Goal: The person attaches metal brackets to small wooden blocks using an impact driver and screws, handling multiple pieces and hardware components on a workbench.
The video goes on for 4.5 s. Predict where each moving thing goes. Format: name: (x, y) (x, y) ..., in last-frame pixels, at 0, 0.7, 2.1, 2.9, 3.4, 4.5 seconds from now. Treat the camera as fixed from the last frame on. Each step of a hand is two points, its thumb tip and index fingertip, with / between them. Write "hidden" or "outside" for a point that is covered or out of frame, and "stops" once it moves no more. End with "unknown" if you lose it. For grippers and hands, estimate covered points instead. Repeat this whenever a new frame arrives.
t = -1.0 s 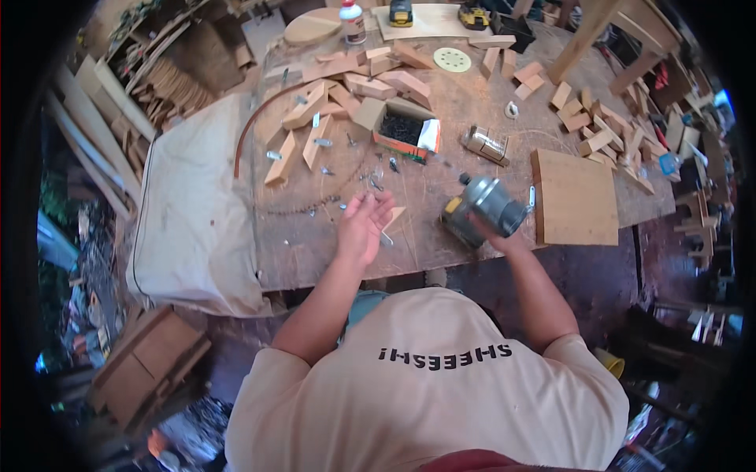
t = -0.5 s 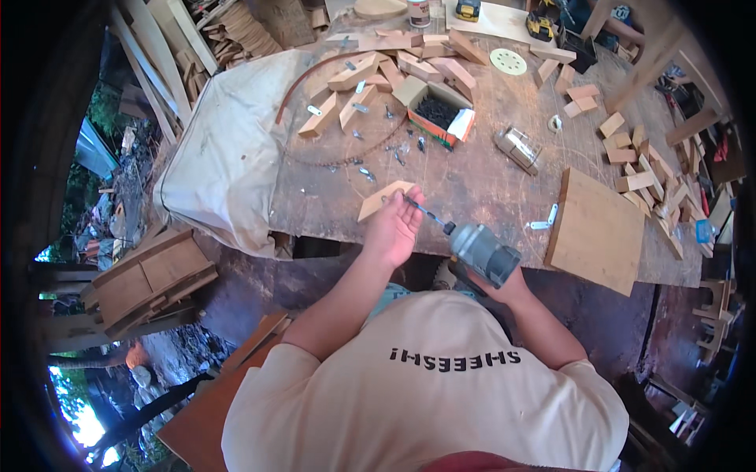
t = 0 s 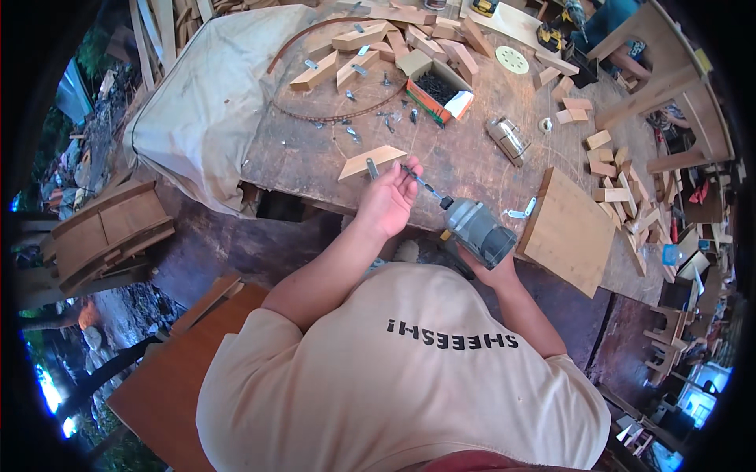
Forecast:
gray cordless impact driver: (477, 230) (459, 213) (444, 178) (442, 151) (497, 216) (479, 223)
black screw: (409, 171) (388, 167) (374, 159) (384, 150) (445, 144) (433, 146)
left hand: (393, 161)/(406, 157) (378, 160)/(386, 159) (382, 167)/(399, 164) (364, 175)/(361, 165) (385, 198)/(384, 187) (421, 134)/(433, 132)
right hand: (459, 245)/(461, 228) (445, 232)/(447, 211) (444, 203)/(441, 180) (444, 173)/(442, 150) (474, 224)/(478, 207) (458, 230)/(468, 205)

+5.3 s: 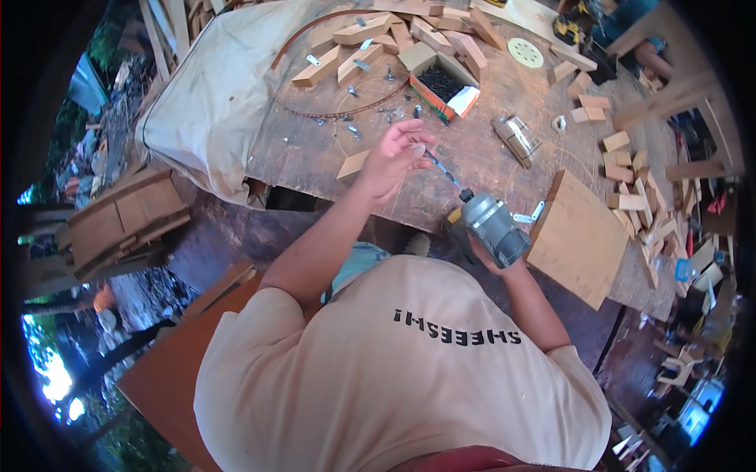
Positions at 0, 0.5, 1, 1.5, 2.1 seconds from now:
gray cordless impact driver: (493, 228) (425, 145) (381, 121) stops
trapezoid wooden block: (356, 163) (375, 153) stops
black screw: (428, 155) (369, 156) stops
left hand: (420, 143)/(424, 134) (365, 161)/(371, 150) stops
right hand: (470, 232)/(469, 211) (429, 170)/(421, 139) (392, 143)/(401, 131) (390, 143)/(397, 128) (392, 143)/(396, 126)

